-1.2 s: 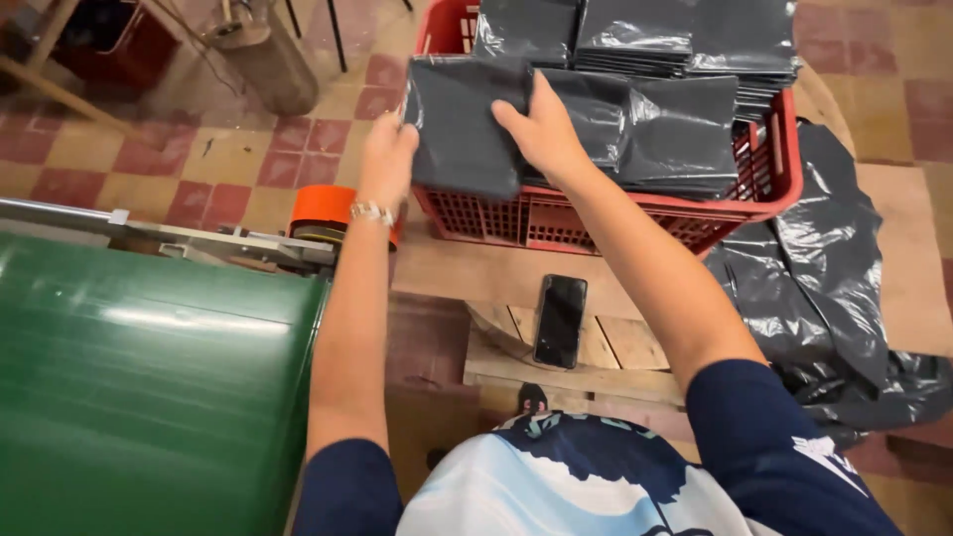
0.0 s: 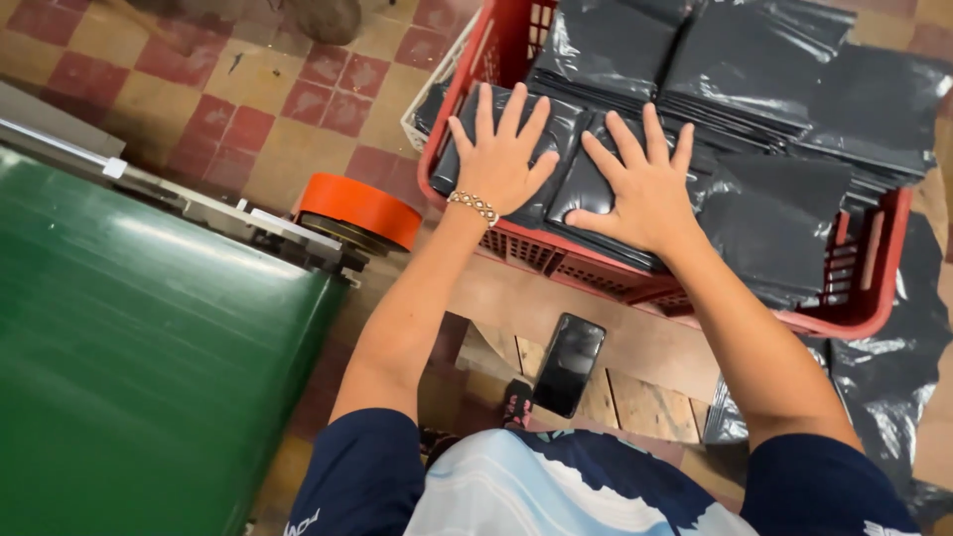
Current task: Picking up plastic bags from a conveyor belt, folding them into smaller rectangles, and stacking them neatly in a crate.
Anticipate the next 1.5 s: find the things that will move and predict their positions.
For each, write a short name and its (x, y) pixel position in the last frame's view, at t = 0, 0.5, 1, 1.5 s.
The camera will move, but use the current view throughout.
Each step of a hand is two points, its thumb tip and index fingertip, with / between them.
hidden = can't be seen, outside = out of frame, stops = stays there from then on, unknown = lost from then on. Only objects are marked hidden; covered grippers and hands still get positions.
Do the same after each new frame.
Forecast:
folded black plastic bag: (506, 152) (531, 118) (531, 118) hidden
left hand: (555, 156)/(545, 101) (518, 291)/(510, 235) outside outside
right hand: (566, 222)/(585, 135) (572, 212)/(584, 132) (315, 476)/(307, 449) outside

